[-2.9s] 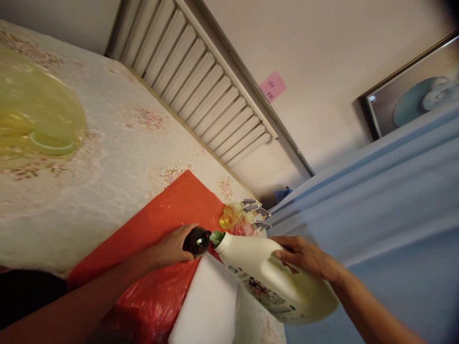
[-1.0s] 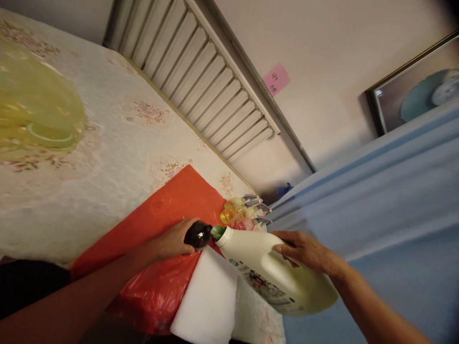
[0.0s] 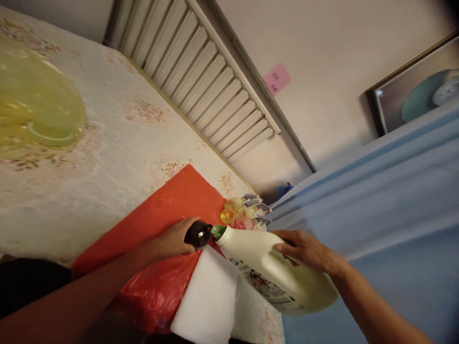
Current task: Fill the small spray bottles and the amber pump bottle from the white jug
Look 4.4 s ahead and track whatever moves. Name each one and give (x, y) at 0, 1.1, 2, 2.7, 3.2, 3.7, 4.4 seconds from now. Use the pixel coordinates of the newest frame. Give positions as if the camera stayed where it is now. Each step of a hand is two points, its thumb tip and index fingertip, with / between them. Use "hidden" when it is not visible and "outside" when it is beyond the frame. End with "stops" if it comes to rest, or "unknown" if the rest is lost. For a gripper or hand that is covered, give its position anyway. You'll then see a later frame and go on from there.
white detergent jug: (276, 269) (276, 269) (274, 271) (253, 261) (227, 204) (189, 198) (188, 195)
amber pump bottle: (197, 235) (198, 235) (198, 234) (198, 236) (202, 257) (196, 255) (188, 253)
left hand: (192, 248)/(204, 224) (194, 249)/(205, 226) (194, 249)/(205, 225) (204, 244)/(206, 222) (193, 273)/(209, 237) unknown
right hand: (273, 246)/(270, 250) (273, 246)/(268, 248) (273, 248)/(269, 251) (271, 260)/(271, 257) (248, 219)/(246, 210) (209, 213)/(207, 201) (221, 275)/(218, 263)

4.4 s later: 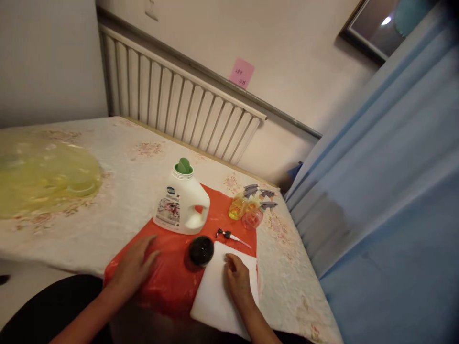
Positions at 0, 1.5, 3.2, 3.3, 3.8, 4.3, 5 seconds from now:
left hand: (157, 250)/(156, 237) (119, 295)/(113, 293) (97, 302)/(98, 295) (95, 307)/(97, 297) (108, 305)/(105, 290) (99, 293)/(99, 289) (80, 300)/(84, 300)
right hand: (229, 265)/(225, 255) (225, 274)/(218, 269) stops

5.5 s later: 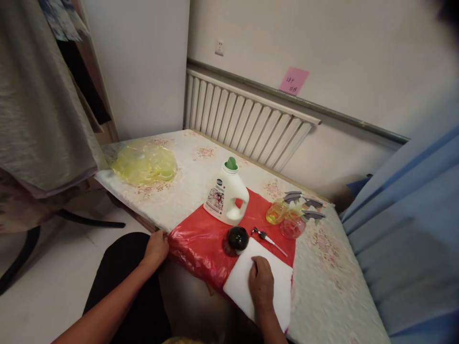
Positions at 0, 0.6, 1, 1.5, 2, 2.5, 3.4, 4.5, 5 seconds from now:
left hand: (171, 233)/(168, 235) (175, 235)/(171, 236) (173, 234)/(170, 236) (189, 230)/(187, 218) (200, 227)/(198, 214) (200, 225)/(199, 214) (190, 237)/(192, 225) unknown

